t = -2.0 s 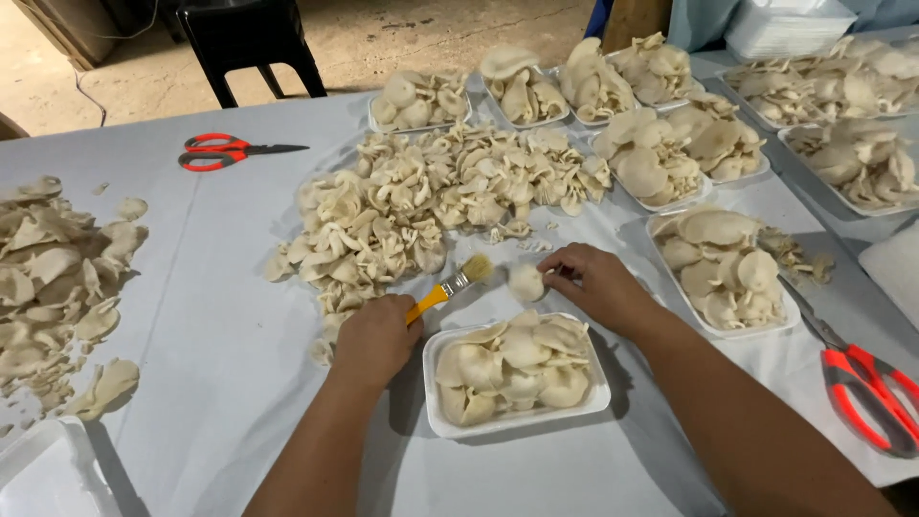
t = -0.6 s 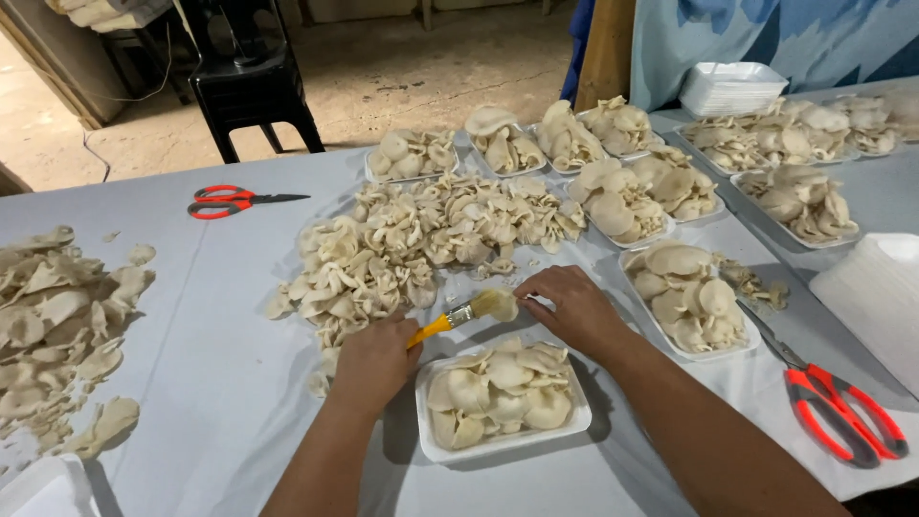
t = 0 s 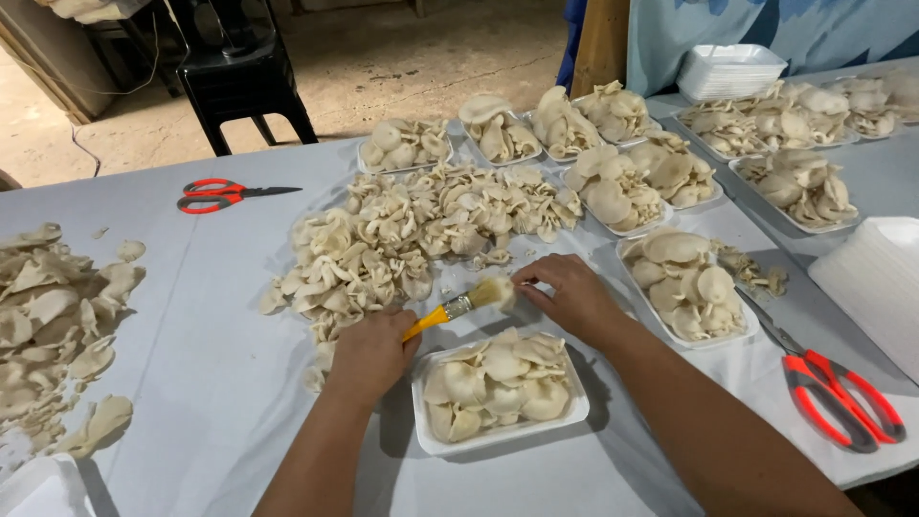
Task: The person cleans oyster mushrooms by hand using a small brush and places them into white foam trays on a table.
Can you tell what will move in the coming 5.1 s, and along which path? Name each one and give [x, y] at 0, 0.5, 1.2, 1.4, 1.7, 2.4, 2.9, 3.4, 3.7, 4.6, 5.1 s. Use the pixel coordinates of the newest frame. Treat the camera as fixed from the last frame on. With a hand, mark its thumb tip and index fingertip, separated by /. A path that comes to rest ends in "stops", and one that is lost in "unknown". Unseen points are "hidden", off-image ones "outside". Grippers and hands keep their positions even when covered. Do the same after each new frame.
small round white oyster mushroom: [500, 290] [495, 294] [497, 294] [491, 293] [504, 287] [507, 274] [507, 279] [517, 307] [497, 335] [501, 360] [498, 361]
right hand: [521, 288]/[516, 283] [516, 288]/[510, 283] [521, 293]/[514, 287] [517, 293]/[507, 287] [531, 287]/[526, 279] [530, 290]/[525, 278] [534, 286]/[529, 277] [547, 308]/[546, 293] [527, 340]/[527, 324] [522, 364]/[525, 357] [558, 270]/[548, 294]

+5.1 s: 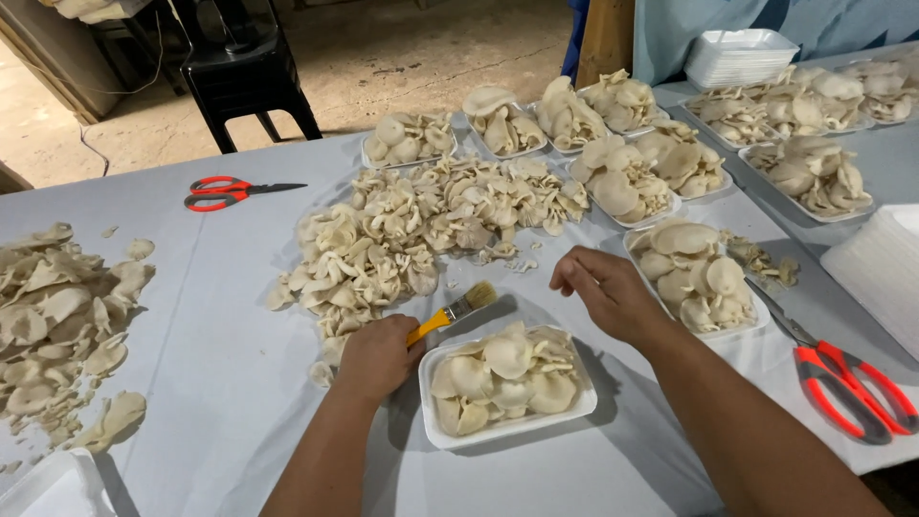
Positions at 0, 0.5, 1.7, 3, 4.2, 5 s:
left hand: [424, 346]/[417, 330] [428, 343]/[416, 332] [432, 339]/[415, 338] [435, 339]/[412, 350] [428, 344]/[416, 343] [431, 342]/[417, 343]
right hand: [565, 264]/[555, 289] [572, 243]/[579, 276] [578, 268]/[599, 279] [566, 280]/[574, 277] [448, 231]/[451, 225] [458, 239]/[460, 228]

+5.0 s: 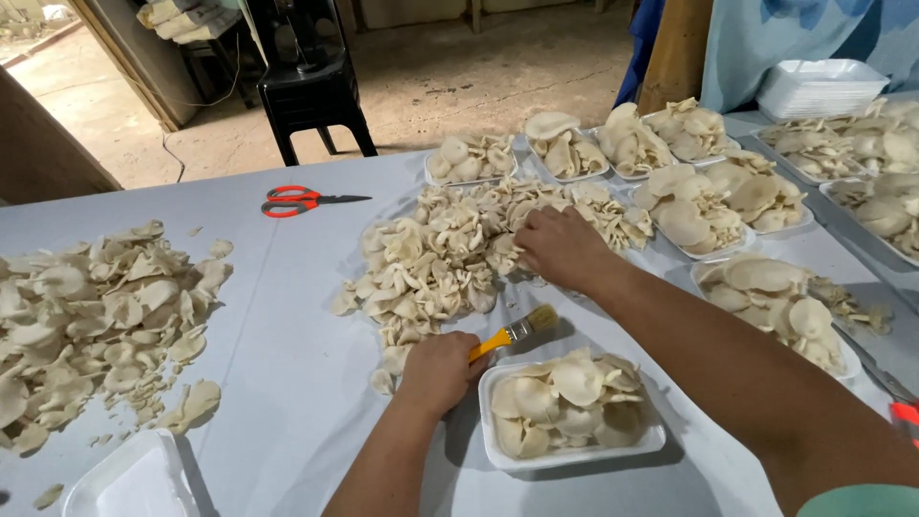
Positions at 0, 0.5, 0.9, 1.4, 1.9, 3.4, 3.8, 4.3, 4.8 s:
small beige oyster mushroom: hidden [562, 232] [594, 258] [591, 256] [590, 251] [586, 306] [583, 308] [582, 318] [588, 325]
right hand: [521, 257]/[523, 246] [547, 237]/[552, 233] [610, 251]/[608, 244] [606, 248]/[607, 246] [608, 242]/[600, 236] [605, 300]/[595, 288] [599, 300]/[586, 288] [594, 308]/[584, 304] [598, 318]/[586, 317]

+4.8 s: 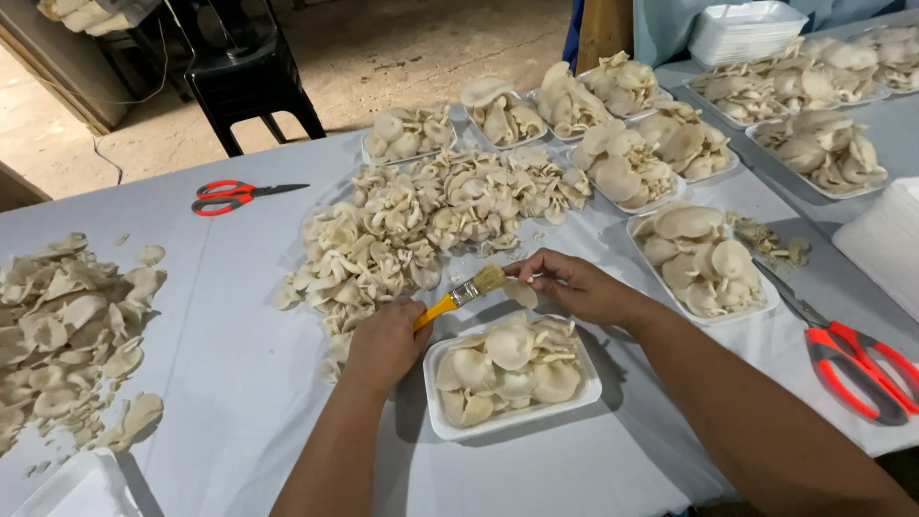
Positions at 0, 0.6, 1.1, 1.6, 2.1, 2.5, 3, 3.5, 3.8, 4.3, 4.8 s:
small beige oyster mushroom: [521, 292] [552, 289] [510, 288] [519, 268] [512, 282] [537, 269] [567, 300] [525, 288] [579, 281] [561, 382] [557, 379]
right hand: [530, 284]/[519, 284] [552, 265]/[538, 268] [521, 285]/[515, 274] [537, 267]/[532, 256] [526, 282]/[520, 271] [555, 271]/[558, 254] [573, 280]/[567, 268] [556, 290]/[555, 275] [612, 293]/[611, 279] [590, 394]/[586, 384] [597, 399]/[587, 368]

